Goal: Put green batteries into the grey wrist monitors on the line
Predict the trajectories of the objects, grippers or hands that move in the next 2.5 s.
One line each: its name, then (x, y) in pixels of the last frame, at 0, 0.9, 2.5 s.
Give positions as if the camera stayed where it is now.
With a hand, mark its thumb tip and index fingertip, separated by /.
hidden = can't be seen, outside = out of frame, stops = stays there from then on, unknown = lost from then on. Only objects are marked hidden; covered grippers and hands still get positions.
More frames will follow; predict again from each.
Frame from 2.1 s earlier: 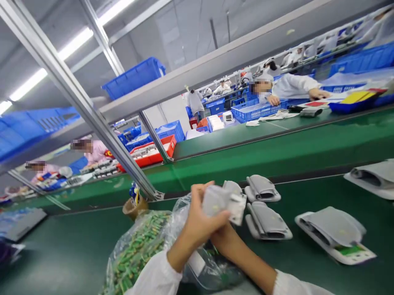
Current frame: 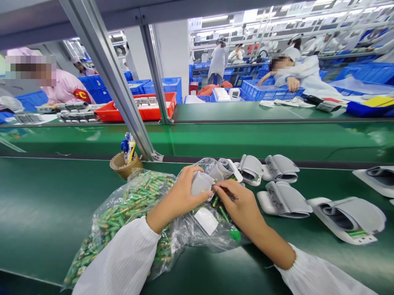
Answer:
left hand: (210, 192)/(203, 171) (211, 191)/(204, 170) (203, 179)/(192, 168)
right hand: (217, 187)/(214, 189) (215, 190)/(212, 191) (223, 194)/(216, 189)

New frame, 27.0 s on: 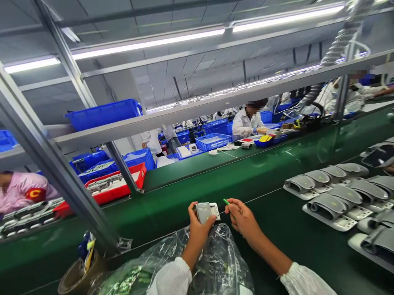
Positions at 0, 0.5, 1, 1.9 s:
green battery: (227, 202) (213, 261) (222, 218) (219, 220)
left hand: (213, 215)/(196, 204) (207, 212)/(192, 205) (217, 221)/(207, 203) (214, 218)/(205, 204)
right hand: (226, 203)/(226, 201) (212, 248)/(212, 257) (222, 219)/(222, 220) (222, 219)/(221, 223)

